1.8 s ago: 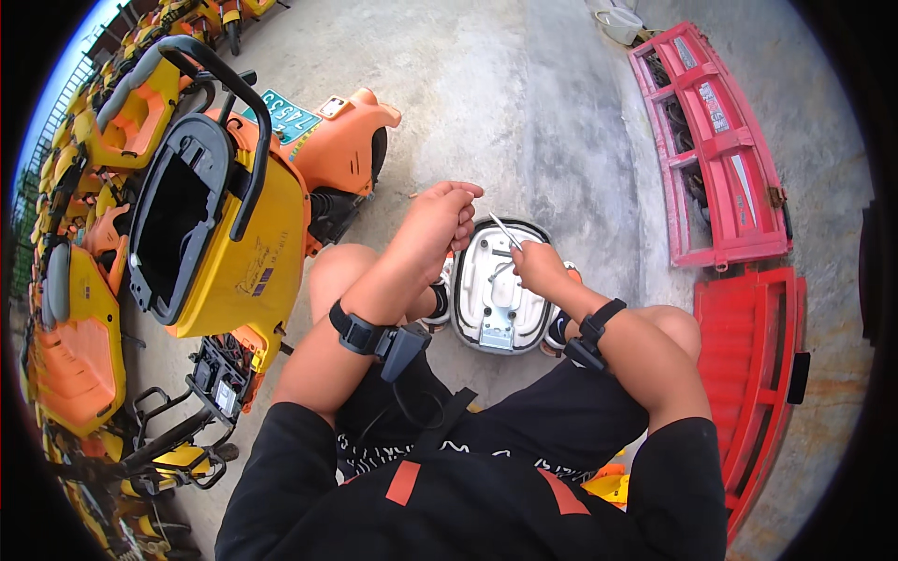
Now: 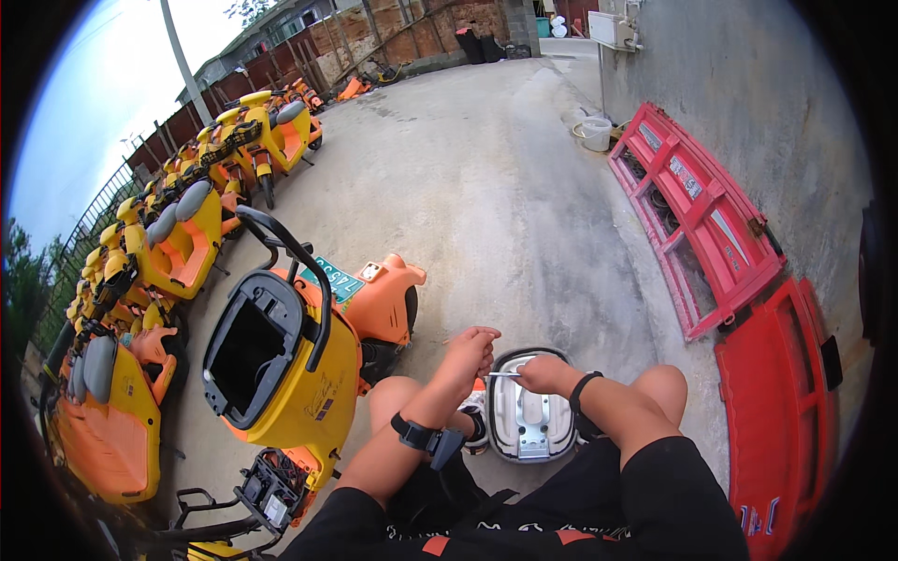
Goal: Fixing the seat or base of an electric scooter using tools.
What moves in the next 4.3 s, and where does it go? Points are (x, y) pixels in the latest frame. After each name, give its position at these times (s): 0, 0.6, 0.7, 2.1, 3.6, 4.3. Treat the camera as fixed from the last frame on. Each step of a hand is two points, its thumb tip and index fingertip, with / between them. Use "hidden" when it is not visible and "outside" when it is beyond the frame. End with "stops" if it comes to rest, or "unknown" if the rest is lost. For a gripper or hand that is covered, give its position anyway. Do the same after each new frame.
silver T-handle socket wrench: (511, 374) (511, 397) (511, 396) (538, 365) (502, 382) (509, 373)
right hand: (516, 380)/(527, 380) (506, 365)/(511, 367) (508, 365)/(513, 366) (536, 377)/(541, 375) (522, 371)/(518, 376) (526, 365)/(505, 366)

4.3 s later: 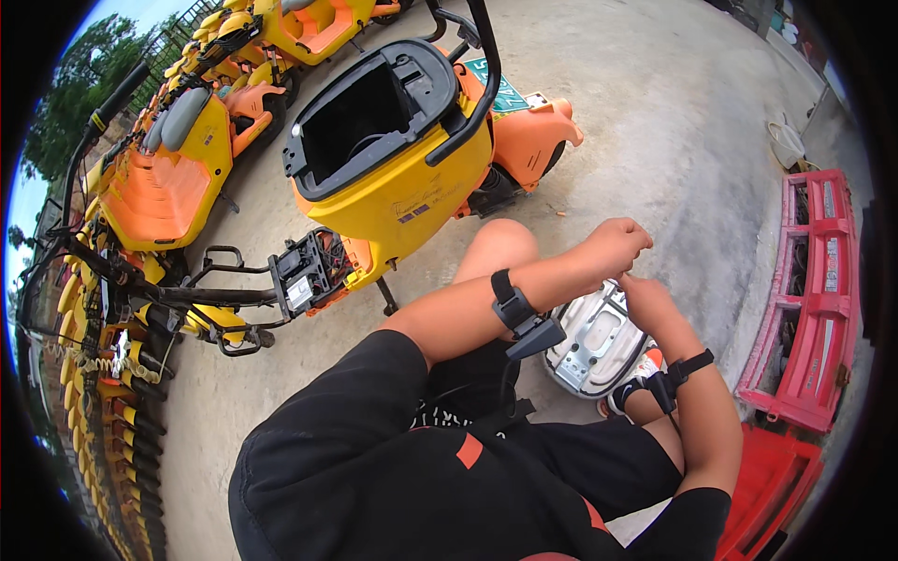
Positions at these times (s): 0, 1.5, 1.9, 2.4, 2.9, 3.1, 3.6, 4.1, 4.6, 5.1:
silver T-handle socket wrench: (612, 290) (636, 284) (617, 285) (632, 285) (622, 277) (613, 280) (617, 292) (612, 296) (611, 301) (639, 281)
right hand: (632, 296)/(612, 282) (623, 285)/(631, 290) (623, 287)/(623, 284) (618, 289)/(630, 293) (630, 289)/(626, 287) (623, 285)/(629, 292) (625, 292)/(617, 278) (624, 291)/(622, 287) (624, 297)/(611, 275) (626, 294)/(620, 285)

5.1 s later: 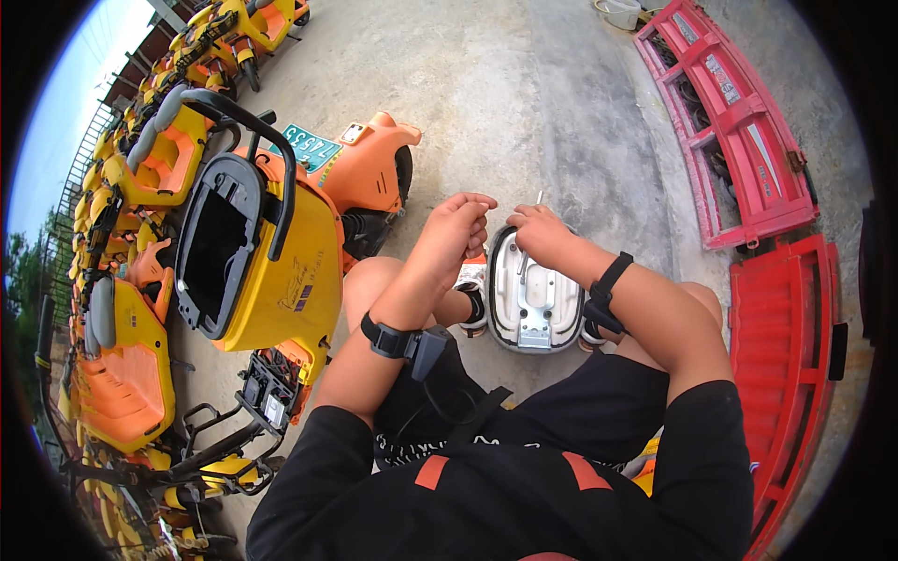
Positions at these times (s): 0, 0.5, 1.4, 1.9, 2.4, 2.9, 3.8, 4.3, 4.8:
silver T-handle socket wrench: (533, 224) (519, 216) (515, 254) (510, 237) (539, 226) (516, 242) (507, 243) (525, 220) (527, 223)
right hand: (528, 243)/(519, 239) (531, 245)/(510, 228) (524, 247)/(516, 246) (534, 243)/(516, 234) (520, 238)/(535, 237) (536, 230)/(526, 230) (525, 252)/(497, 243) (532, 250)/(524, 250) (531, 244)/(526, 241)

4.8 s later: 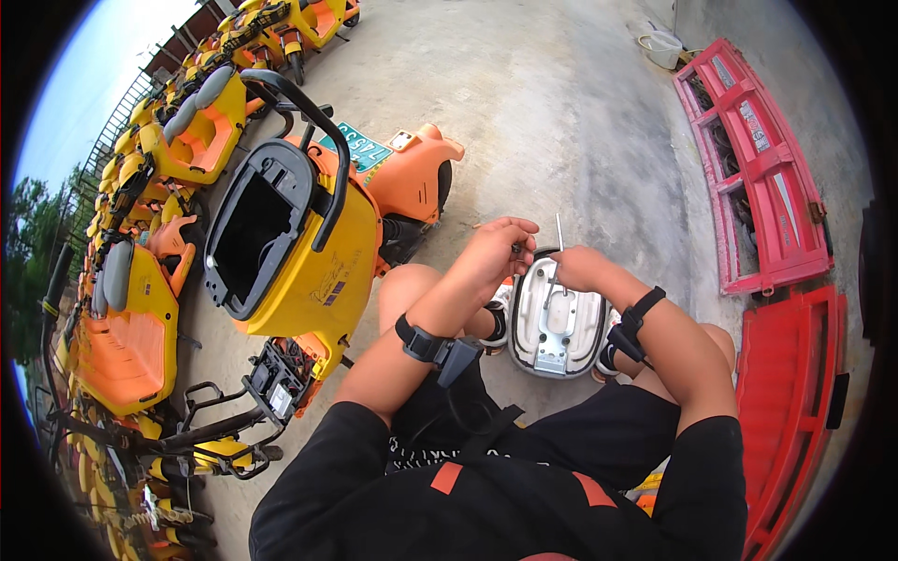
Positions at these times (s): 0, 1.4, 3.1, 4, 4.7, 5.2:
silver T-handle socket wrench: (560, 250) (551, 276) (546, 276) (543, 261) (552, 247) (563, 258)
right hand: (562, 270)/(556, 267) (562, 275)/(543, 270) (560, 270)/(542, 267) (564, 268)/(548, 262) (566, 258)/(554, 247) (561, 268)/(557, 268)

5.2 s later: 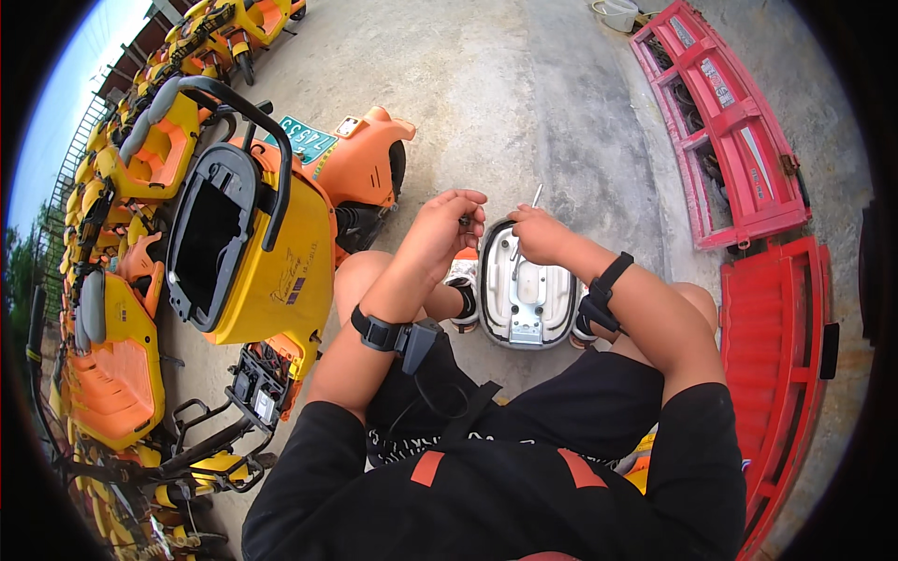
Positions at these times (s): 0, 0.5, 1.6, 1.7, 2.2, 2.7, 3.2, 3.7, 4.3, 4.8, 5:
silver T-handle socket wrench: (525, 227) (502, 215) (551, 237) (551, 234) (522, 246) (578, 203) (577, 206) (580, 217) (581, 219) (572, 204) (560, 196)
left hand: (471, 204)/(483, 201) (471, 204)/(482, 201) (459, 217)/(467, 218) (460, 217)/(468, 218) (487, 244)/(491, 248) (508, 277)/(510, 261) (507, 281)/(498, 273) (508, 280)/(497, 274) (513, 276)/(499, 275) (492, 235)/(494, 246) (483, 146)/(485, 156)
right hand: (524, 237)/(520, 238) (520, 231)/(502, 221) (529, 265)/(529, 266) (528, 265)/(529, 265) (564, 250)/(556, 250) (620, 227)/(611, 226) (621, 222)/(611, 222) (623, 233)/(615, 234) (626, 233)/(614, 234) (611, 231)/(605, 236) (594, 233)/(596, 234)

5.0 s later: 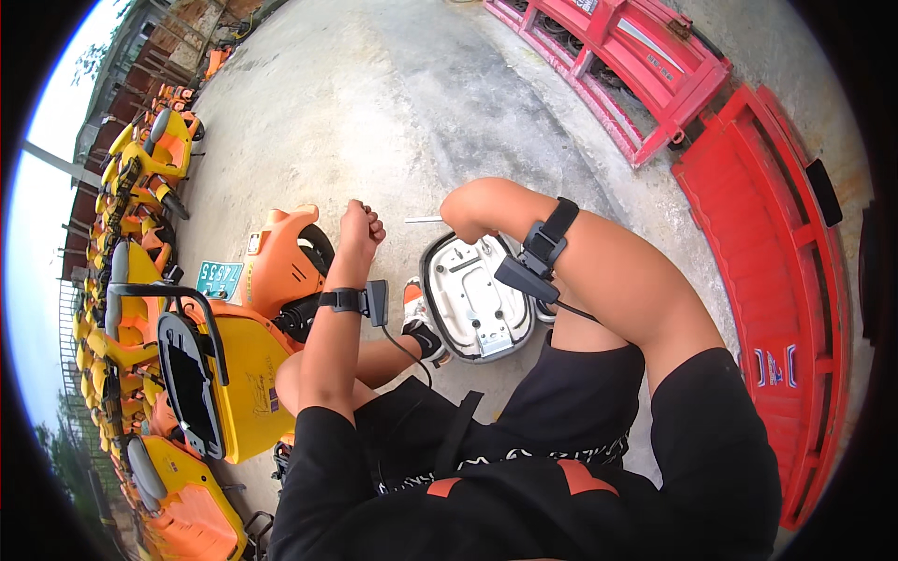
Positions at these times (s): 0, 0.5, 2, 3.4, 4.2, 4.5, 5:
silver T-handle socket wrench: (429, 219) (451, 240) hidden (504, 229) (463, 234) (503, 214) (505, 247)
left hand: (360, 202)/(366, 210) (185, 279)/(200, 308) (403, 141)/(413, 140) (399, 156)/(407, 157) stops
right hand: (480, 234)/(486, 232) (496, 234)/(494, 239) (481, 256)/(482, 259) (483, 265)/(481, 267) (464, 231)/(488, 238) (463, 237)/(488, 223) (464, 278)/(432, 241)

